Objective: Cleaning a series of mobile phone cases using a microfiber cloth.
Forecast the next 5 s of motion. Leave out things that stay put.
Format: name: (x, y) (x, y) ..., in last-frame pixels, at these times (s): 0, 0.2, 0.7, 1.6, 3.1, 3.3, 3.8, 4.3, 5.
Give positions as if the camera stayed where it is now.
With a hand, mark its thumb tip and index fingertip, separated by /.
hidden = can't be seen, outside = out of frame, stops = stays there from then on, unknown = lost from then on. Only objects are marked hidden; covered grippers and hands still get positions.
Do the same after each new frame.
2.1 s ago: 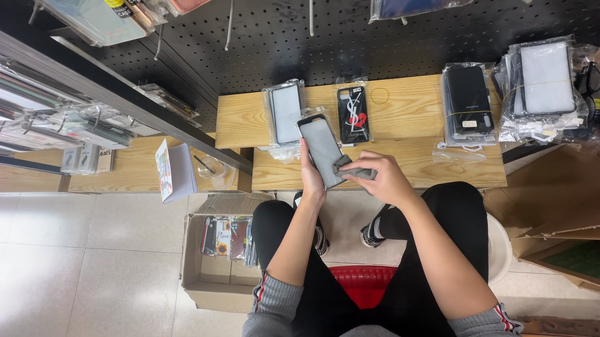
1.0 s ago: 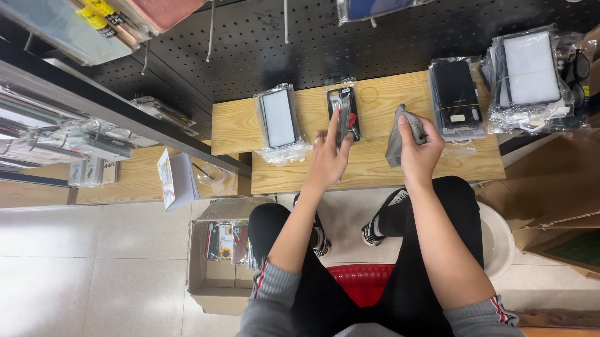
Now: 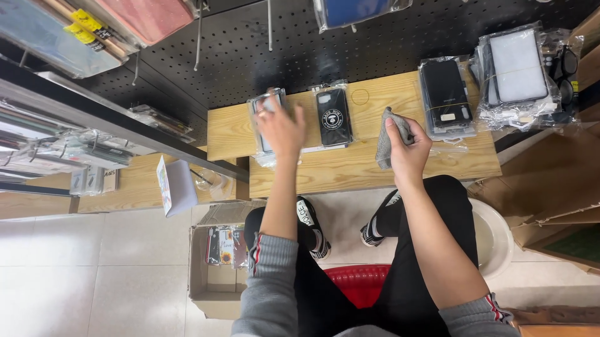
gray microfiber cloth: (392, 137) (388, 136) (387, 137) (342, 158) (351, 151) (337, 166) (334, 167) (356, 152) (358, 151)
purple monogram phone case: (268, 116) (269, 116) (257, 108) (317, 161) (333, 176) (326, 169) (320, 166) (331, 174) (327, 171)
left hand: (300, 108)/(273, 91) (291, 125)/(254, 110) (270, 116)/(251, 105) (309, 142)/(323, 144) (325, 149)/(354, 160) (310, 154)/(320, 152) (305, 146)/(333, 145) (322, 147)/(348, 157) (318, 146)/(341, 162)
right hand: (385, 120)/(390, 118) (381, 120)/(387, 120) (381, 120)/(387, 119) (333, 158)/(325, 152) (341, 154)/(336, 147) (326, 168)/(318, 162) (324, 172)/(318, 166) (346, 150)/(341, 142) (346, 148)/(343, 141)

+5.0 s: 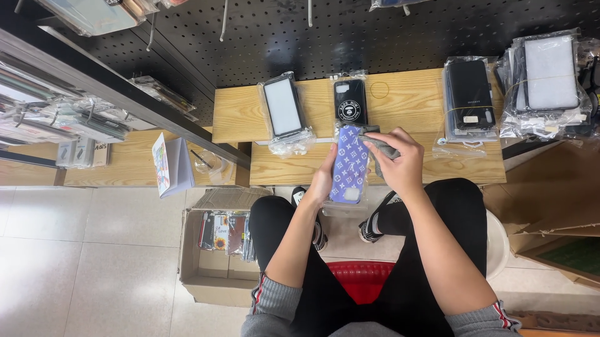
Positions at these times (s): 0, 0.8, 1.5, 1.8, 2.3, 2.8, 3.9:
gray microfiber cloth: (381, 147) (389, 142) (358, 160) (349, 172) (351, 177) (385, 146) (394, 146)
purple monogram phone case: (351, 165) (356, 170) (346, 164) (341, 160) (317, 151) (351, 166) (359, 158)
left hand: (341, 137)/(362, 156) (346, 144)/(370, 158) (321, 133)/(351, 138) (312, 138)/(358, 143) (296, 134)/(312, 134) (331, 146)/(340, 146) (361, 165)/(367, 147)
right hand: (367, 142)/(366, 135) (377, 135)/(378, 128) (346, 162)/(341, 156) (339, 174)/(331, 170) (343, 186)/(337, 182) (371, 140)/(371, 133) (380, 134)/(381, 130)

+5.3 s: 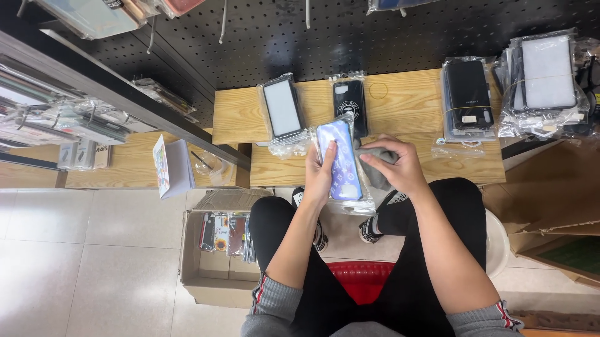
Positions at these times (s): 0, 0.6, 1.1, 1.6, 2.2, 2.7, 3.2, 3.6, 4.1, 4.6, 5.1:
gray microfiber cloth: (376, 165) (372, 164) (388, 145) (394, 144) (407, 135) (406, 136) (399, 138) (400, 139) (352, 163) (406, 137) (414, 134)
purple monogram phone case: (340, 161) (339, 161) (322, 142) (349, 140) (366, 141) (370, 147) (349, 131) (355, 137) (339, 129) (368, 142) (374, 154)
left hand: (334, 139)/(334, 140) (336, 141)/(339, 146) (309, 135)/(305, 131) (344, 147)/(331, 131) (361, 159)/(360, 149) (368, 166)/(368, 137) (337, 135)/(329, 138) (342, 143)/(335, 141) (321, 134)/(316, 137) (365, 164)/(355, 133) (371, 175)/(377, 151)
right hand: (357, 157)/(358, 150) (356, 163)/(354, 157) (372, 137)/(376, 131) (385, 126)/(390, 121) (404, 120)/(407, 115) (403, 122)/(406, 117) (391, 130)/(394, 123) (393, 128)/(395, 121) (338, 165)/(336, 157) (405, 122)/(407, 118) (413, 120)/(416, 115)

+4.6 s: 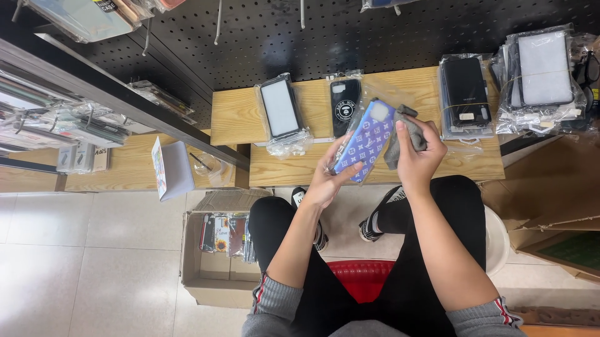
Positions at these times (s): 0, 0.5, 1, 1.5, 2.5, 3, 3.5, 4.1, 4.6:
gray microfiber cloth: (402, 136) (410, 133) (386, 146) (395, 138) (396, 135) (400, 133) (416, 131) (408, 133) (406, 135)
purple monogram phone case: (365, 141) (368, 154) (364, 136) (358, 135) (360, 136) (372, 146) (350, 120) (344, 105) (347, 108)
left hand: (362, 163)/(351, 132) (368, 175)/(373, 150) (349, 164)/(365, 143) (348, 158)/(372, 144) (360, 164)/(366, 161) (374, 173)/(379, 170) (332, 129)/(320, 121) (342, 125)/(325, 117) (357, 137)/(330, 110)
right hand: (400, 121)/(403, 117) (408, 119)/(411, 114) (372, 138)/(373, 132) (384, 129)/(387, 124) (385, 129)/(387, 123) (390, 129)/(389, 123) (414, 114)/(419, 109) (405, 118)/(408, 113) (401, 119)/(405, 115)

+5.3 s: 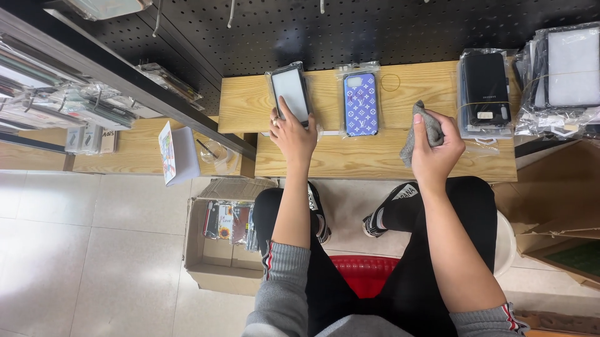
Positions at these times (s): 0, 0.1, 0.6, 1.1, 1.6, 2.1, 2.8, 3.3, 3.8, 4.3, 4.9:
gray microfiber cloth: (422, 131) (421, 132) (420, 131) (420, 131) (404, 127) (373, 142) (366, 148) (361, 150) (380, 140) (395, 134) (403, 132)
plain black phone case in clear bag: (290, 95) (289, 96) (289, 96) (264, 80) (342, 130) (359, 136) (354, 135) (357, 144) (367, 155) stops
left hand: (311, 119)/(279, 101) (312, 119)/(280, 100) (314, 123)/(283, 102) (290, 113)/(259, 90) (325, 142)/(333, 134) (354, 129)/(352, 113) (348, 123)/(342, 116) (339, 126)/(359, 126) (359, 132)/(377, 138) (353, 140)/(363, 144) (349, 136)/(366, 143)
right hand: (418, 115)/(423, 110) (419, 114)/(423, 110) (416, 115)/(421, 110) (417, 114)/(421, 110) (418, 116)/(410, 111) (363, 143)/(362, 136) (359, 149)/(353, 142) (353, 154)/(347, 147) (369, 144)/(362, 135) (387, 130)/(383, 122) (396, 127)/(392, 120)

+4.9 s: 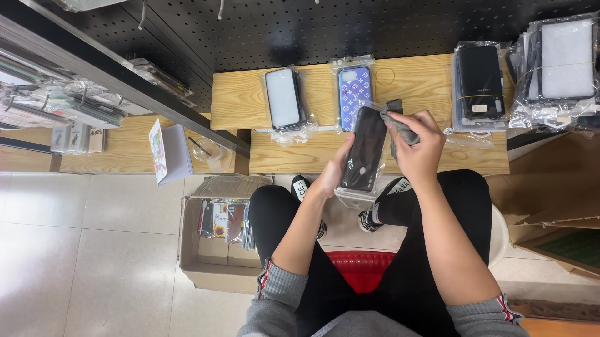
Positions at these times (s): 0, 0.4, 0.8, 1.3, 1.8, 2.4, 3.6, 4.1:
gray microfiber cloth: (400, 127) (370, 140) (378, 136) (396, 130) (384, 132) (378, 133) (365, 143) (383, 143)
plain black phone case in clear bag: (364, 150) (341, 137) (352, 140) (366, 157) (362, 159) (362, 158) (333, 133) (342, 134)
left hand: (346, 133)/(362, 139) (321, 120)/(344, 122) (339, 120)/(361, 126) (374, 139)/(381, 151) (365, 137)/(375, 156) (346, 120)/(354, 125) (314, 124)/(326, 121) (331, 119)/(332, 112)
right hand: (392, 122)/(389, 115) (359, 143)/(355, 135) (365, 138)/(364, 131) (386, 121)/(385, 113) (374, 129)/(370, 121) (368, 137)/(365, 128) (355, 147)/(351, 140) (367, 140)/(367, 131)

